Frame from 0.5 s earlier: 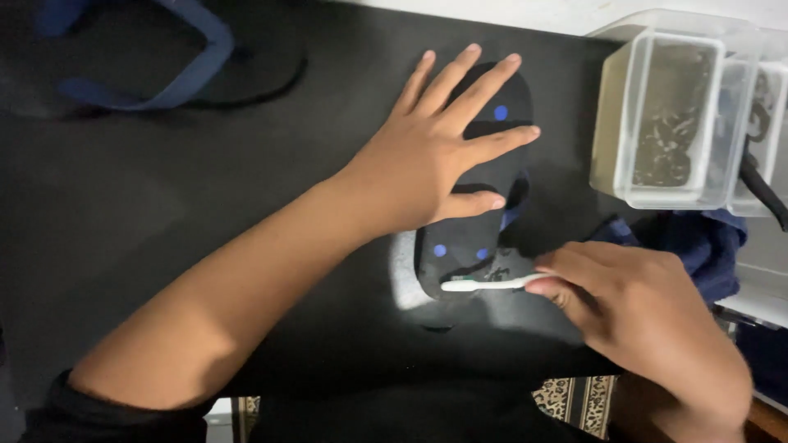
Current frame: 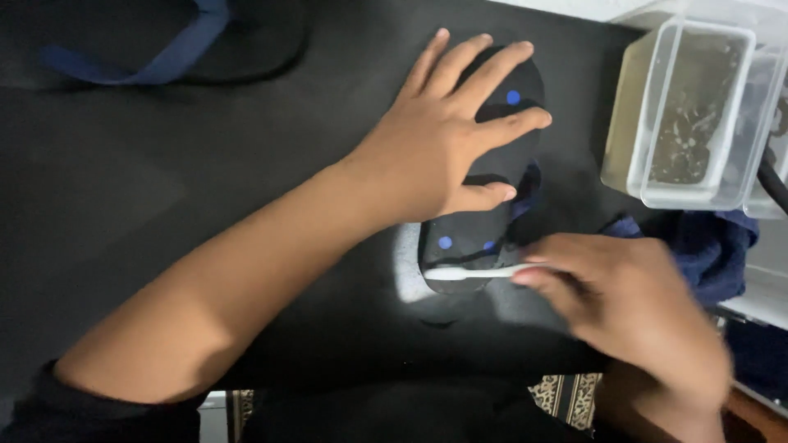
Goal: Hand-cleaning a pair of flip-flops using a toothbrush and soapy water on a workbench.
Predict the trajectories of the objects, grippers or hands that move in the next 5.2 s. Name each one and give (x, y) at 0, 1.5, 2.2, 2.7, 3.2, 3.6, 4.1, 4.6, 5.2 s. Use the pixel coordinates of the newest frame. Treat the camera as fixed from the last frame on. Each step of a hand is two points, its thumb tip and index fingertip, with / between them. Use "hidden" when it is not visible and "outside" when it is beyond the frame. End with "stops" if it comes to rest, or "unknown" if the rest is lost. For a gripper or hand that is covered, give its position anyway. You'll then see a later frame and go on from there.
white toothbrush: (496, 272) (533, 277) (526, 286) (540, 279) (480, 275) (526, 294) (538, 286) (533, 274) (487, 248)
right hand: (525, 283)/(530, 278) (549, 287)/(558, 277) (541, 294)/(550, 285) (559, 290)/(563, 280) (496, 280)/(511, 274) (547, 302)/(566, 306) (559, 295)/(561, 288) (553, 285)/(560, 285) (503, 265)/(508, 251)

